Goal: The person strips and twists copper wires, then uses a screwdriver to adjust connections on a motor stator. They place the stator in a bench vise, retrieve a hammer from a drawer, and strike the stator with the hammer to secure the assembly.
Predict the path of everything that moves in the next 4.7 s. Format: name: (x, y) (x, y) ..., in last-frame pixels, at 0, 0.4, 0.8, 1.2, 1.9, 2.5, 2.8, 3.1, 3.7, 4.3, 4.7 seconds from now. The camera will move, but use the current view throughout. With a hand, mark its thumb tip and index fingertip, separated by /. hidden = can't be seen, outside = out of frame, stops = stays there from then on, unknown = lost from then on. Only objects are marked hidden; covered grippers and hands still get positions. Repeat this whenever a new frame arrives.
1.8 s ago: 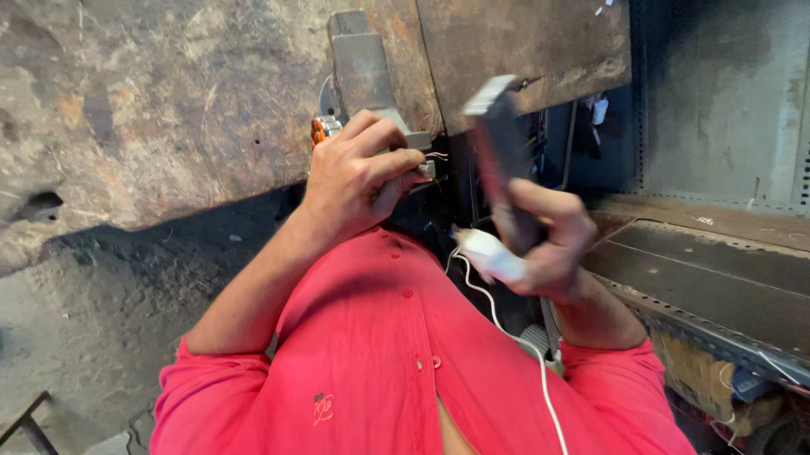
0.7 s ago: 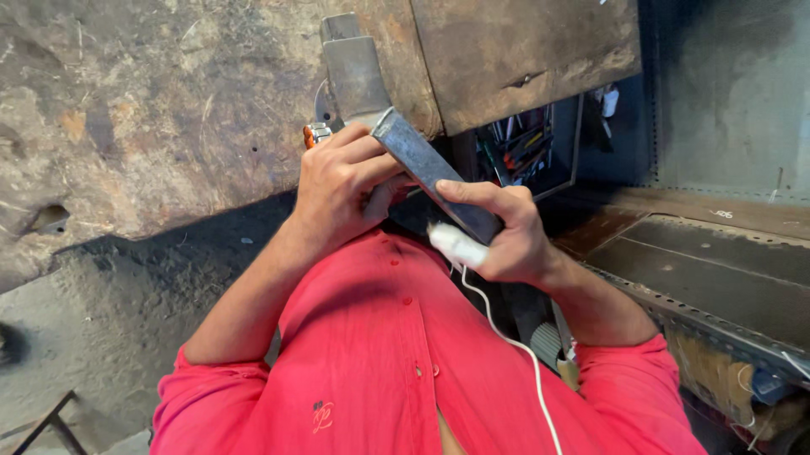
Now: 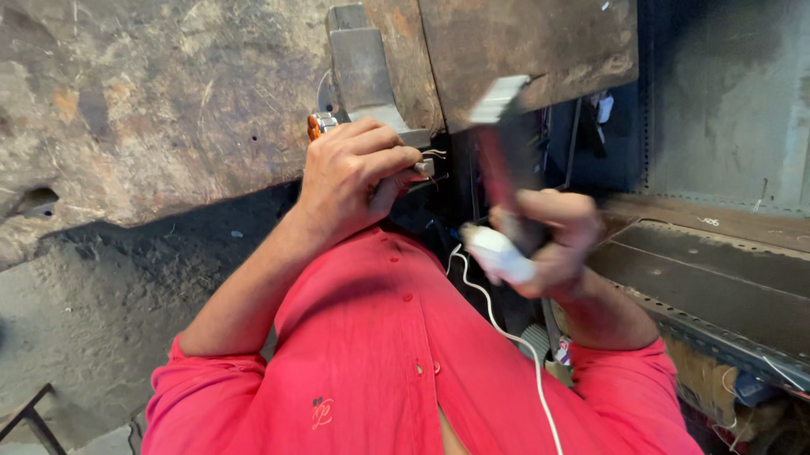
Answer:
flat steel bar: (510, 164) (486, 161) (436, 165) (591, 153) (537, 165) (512, 174) (461, 191) (627, 202) (589, 178) (572, 181) (446, 161)
round steel punch rod: hidden hidden hidden (315, 170) (379, 186) (405, 183) hidden hidden hidden hidden hidden
left hand: (401, 179)/(415, 162) (411, 175)/(418, 159) (399, 180)/(413, 164) (327, 201)/(313, 171) (401, 199)/(383, 185) (407, 175)/(404, 169) (415, 172)/(410, 159) (415, 166)/(415, 155) stops
right hand: (470, 243)/(494, 215) (454, 236)/(462, 189) (442, 232)/(452, 183) (563, 245)/(600, 188) (524, 223)/(547, 183) (501, 239)/(522, 194) (468, 250)/(476, 212) (487, 250)/(504, 211) (497, 248)/(525, 222) (503, 234)/(520, 225) (473, 238)/(477, 190)

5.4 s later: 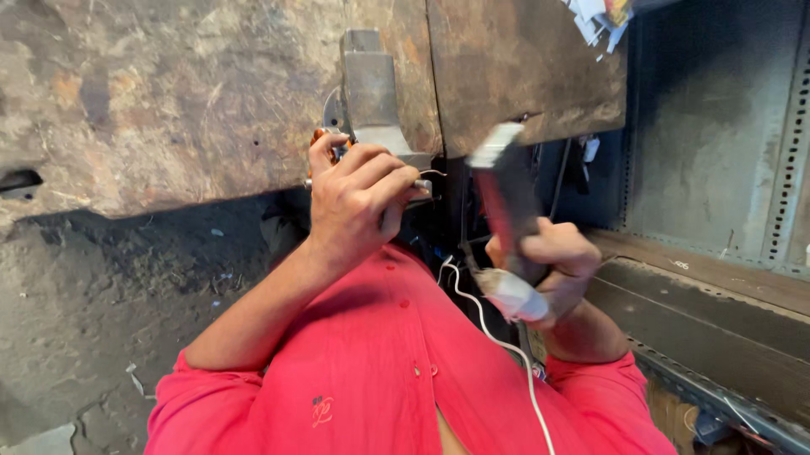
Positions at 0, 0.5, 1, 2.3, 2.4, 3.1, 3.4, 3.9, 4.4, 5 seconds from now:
flat steel bar: (509, 205) (477, 177) (517, 193) (473, 138) stops
round steel punch rod: hidden hidden (241, 201) (303, 166) (304, 164) (239, 209) (254, 245) (407, 269) (381, 203) (397, 204)
copper-wound motor stator: (332, 147) (332, 147) (332, 147) (330, 182) (333, 181) (340, 171) stops
left hand: (408, 189)/(414, 178) (402, 191)/(408, 179) (222, 203)/(243, 197) (342, 197)/(308, 134) (342, 195)/(310, 131) (231, 212)/(245, 196) (255, 247)/(265, 237) (429, 294)/(426, 277) (403, 216)/(388, 200) (405, 201)/(397, 187)
right hand: (461, 263)/(475, 242) (493, 272)/(497, 216) (505, 237)/(515, 206) (403, 198)/(404, 202) (402, 197)/(404, 199) (416, 213)/(419, 199) (412, 215)/(412, 199) (405, 211)/(406, 197) (406, 211)/(407, 200) (442, 185)/(461, 166)

